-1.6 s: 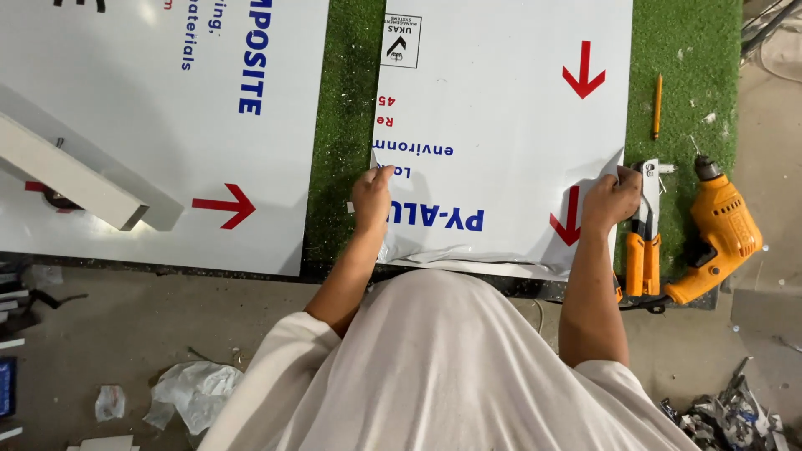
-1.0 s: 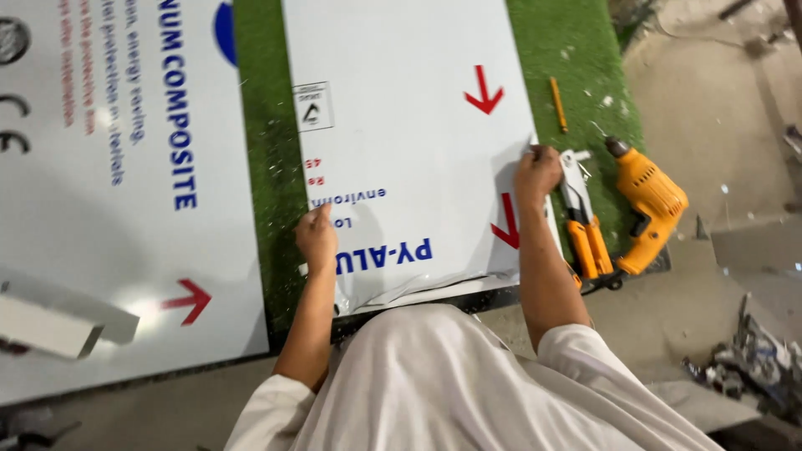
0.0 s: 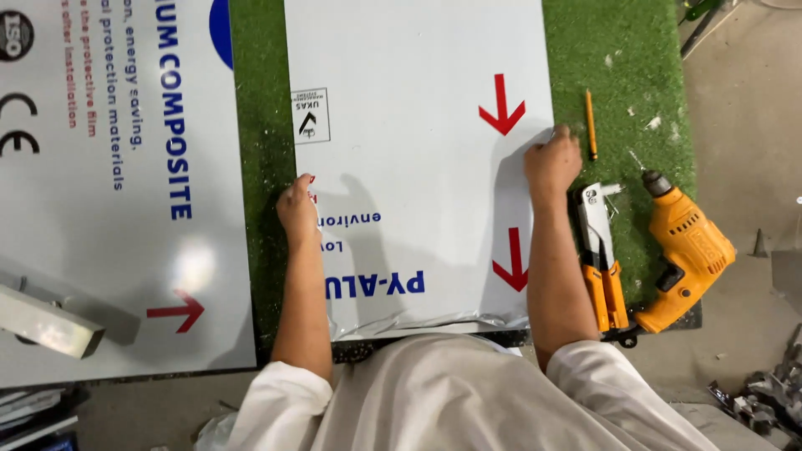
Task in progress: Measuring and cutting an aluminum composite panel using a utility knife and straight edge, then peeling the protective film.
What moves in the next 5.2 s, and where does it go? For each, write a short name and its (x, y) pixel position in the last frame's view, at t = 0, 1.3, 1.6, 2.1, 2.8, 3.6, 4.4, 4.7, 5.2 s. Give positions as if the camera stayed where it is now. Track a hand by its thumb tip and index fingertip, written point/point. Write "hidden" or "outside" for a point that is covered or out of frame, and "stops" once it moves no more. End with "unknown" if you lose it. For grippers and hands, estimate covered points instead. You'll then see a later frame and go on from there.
white aluminum composite panel with printed protective film: (422, 138) (426, 125) (428, 128) (425, 126) (408, 116) (438, 115) (436, 117) (435, 108) (435, 106)
left hand: (311, 177)/(313, 182) (307, 131)/(305, 137) (302, 117)/(302, 127) (307, 102)/(296, 107) (305, 89)/(294, 93) (304, 68)/(309, 74) (305, 29)/(294, 33) (298, 18)/(297, 21) (298, 0)/(303, 6)
right hand: (546, 150)/(558, 132) (547, 118)/(558, 99) (544, 110)/(550, 105) (543, 107)/(553, 104) (539, 81)/(549, 81) (553, 56)/(547, 47) (554, 34)/(555, 21) (548, 27)/(553, 18) (549, 9)/(545, 0)

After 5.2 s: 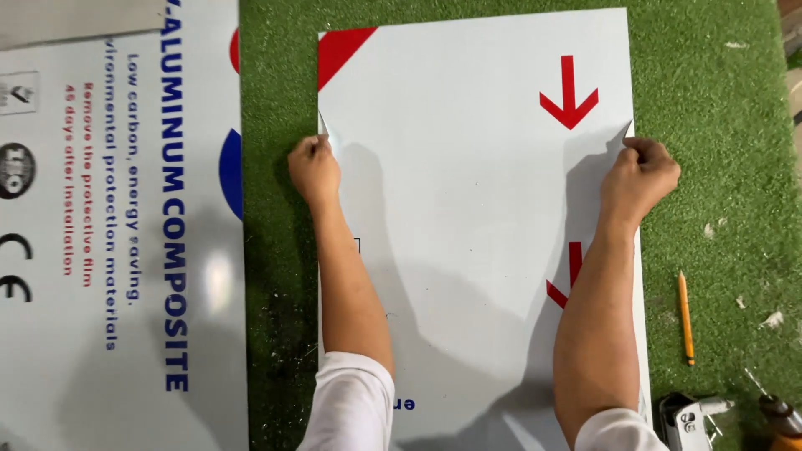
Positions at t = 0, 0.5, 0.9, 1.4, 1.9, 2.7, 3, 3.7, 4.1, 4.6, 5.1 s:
white aluminum composite panel with printed protective film: (479, 263) (461, 275) (461, 264) (460, 271) (466, 275) (478, 287) (455, 286) (470, 280) (463, 279) (469, 281) (466, 275)
left hand: (323, 141)/(329, 142) (326, 134)/(328, 128) (330, 123)/(328, 122) (338, 103)/(326, 106) (343, 66)/(328, 73) (324, 52)/(331, 48) (337, 49)/(338, 42) (353, 47)/(356, 41) (365, 48)/(367, 42) (404, 49)/(391, 20) (410, 33)/(410, 36)
right hand: (626, 157)/(620, 146) (630, 138)/(627, 135) (630, 123)/(627, 123) (620, 104)/(626, 105) (633, 74)/(639, 77) (639, 48)/(636, 49) (634, 46)/(633, 55) (630, 30)/(627, 24) (608, 34)/(605, 27) (585, 41)/(588, 12) (587, 22)/(584, 21)

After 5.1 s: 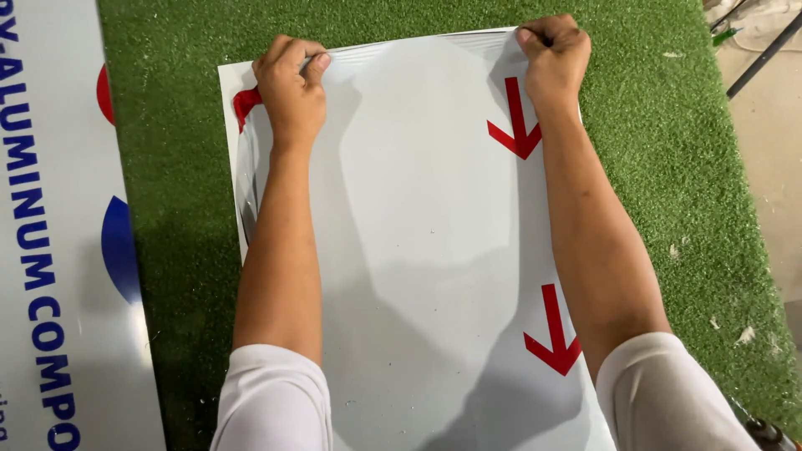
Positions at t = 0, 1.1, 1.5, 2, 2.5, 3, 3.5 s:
white aluminum composite panel with printed protective film: (429, 326) (433, 330) (443, 329) (445, 329) (399, 337) (369, 342) (372, 358)
left hand: (322, 56)/(323, 60) (264, 94)/(248, 67) (237, 122)/(203, 99) (274, 260)/(272, 261) (217, 240)/(206, 237) outside outside
right hand: (520, 30)/(517, 30) (536, 55)/(553, 42) (574, 60)/(600, 80) outside/(627, 450) outside/(624, 450) outside outside

